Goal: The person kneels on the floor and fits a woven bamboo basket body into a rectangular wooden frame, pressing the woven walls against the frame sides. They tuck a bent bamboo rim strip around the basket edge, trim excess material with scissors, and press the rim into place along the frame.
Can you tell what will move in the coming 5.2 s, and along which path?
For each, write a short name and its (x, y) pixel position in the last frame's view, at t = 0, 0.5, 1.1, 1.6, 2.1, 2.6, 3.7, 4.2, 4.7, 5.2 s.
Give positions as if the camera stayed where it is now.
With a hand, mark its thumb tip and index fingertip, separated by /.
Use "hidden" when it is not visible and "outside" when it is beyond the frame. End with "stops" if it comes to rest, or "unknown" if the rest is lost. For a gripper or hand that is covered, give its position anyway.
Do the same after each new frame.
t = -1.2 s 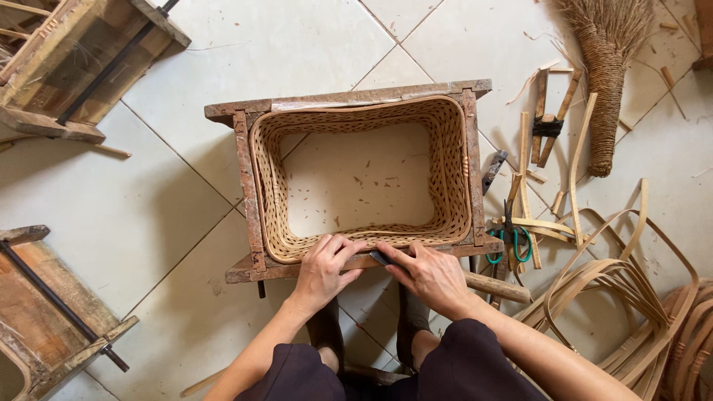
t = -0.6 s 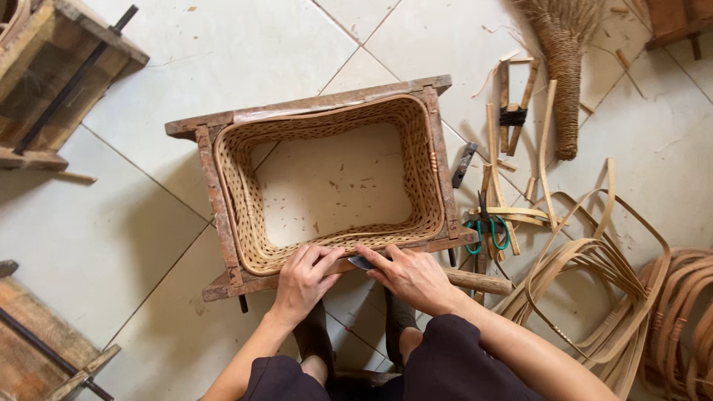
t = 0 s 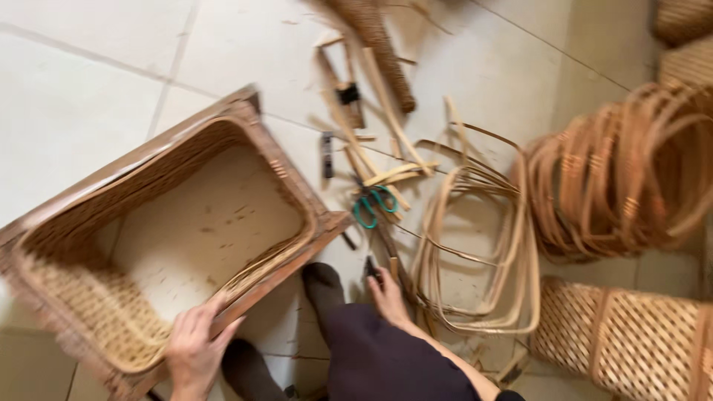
bent bamboo rim loop: hidden (448, 255) (426, 214) (370, 135) (261, 160) (231, 190) (209, 190) (200, 201) (188, 207) (194, 209)
left hand: (237, 320)/(224, 294) (220, 329)/(210, 303) (297, 285)/(299, 259) (301, 230)/(284, 199) (39, 203)/(12, 168) (181, 315)/(173, 303) (209, 332)/(178, 310) (211, 337)/(180, 321) (212, 341)/(181, 329) (211, 337)/(178, 324)
right hand: (371, 275)/(373, 266) (459, 258)/(460, 248) (431, 234)/(432, 220) (351, 247)/(345, 232) (316, 248)/(270, 247) (285, 266)/(237, 266) (257, 256)/(237, 258) (271, 122)/(277, 101) (269, 123)/(270, 116) (289, 164)/(287, 135)

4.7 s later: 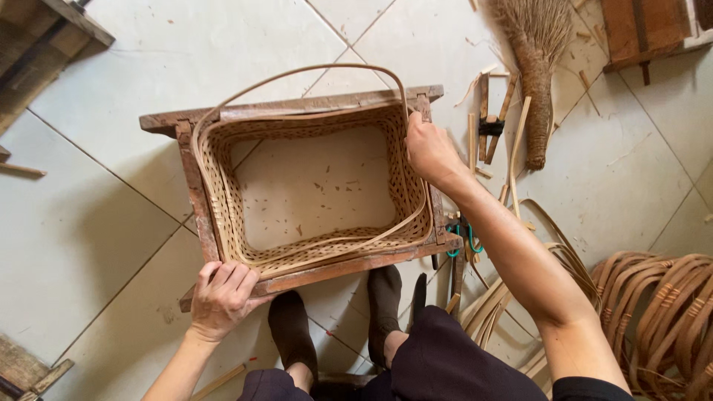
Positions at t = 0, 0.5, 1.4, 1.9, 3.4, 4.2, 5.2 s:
bent bamboo rim loop: (310, 173) (315, 178) (316, 172) (318, 166) (329, 187) (338, 189) (334, 203)
left hand: (270, 295)/(253, 271) (271, 292)/(253, 266) (270, 280)/(254, 257) (277, 276)/(258, 252) (302, 291)/(282, 276) (302, 299)/(280, 281) (299, 307)/(279, 290)
right hand: (413, 135)/(417, 129) (412, 180)/(425, 154) (415, 241)/(410, 223) (391, 231)/(386, 224) (429, 240)/(432, 226) (239, 218)/(249, 207) (324, 135)/(323, 129)

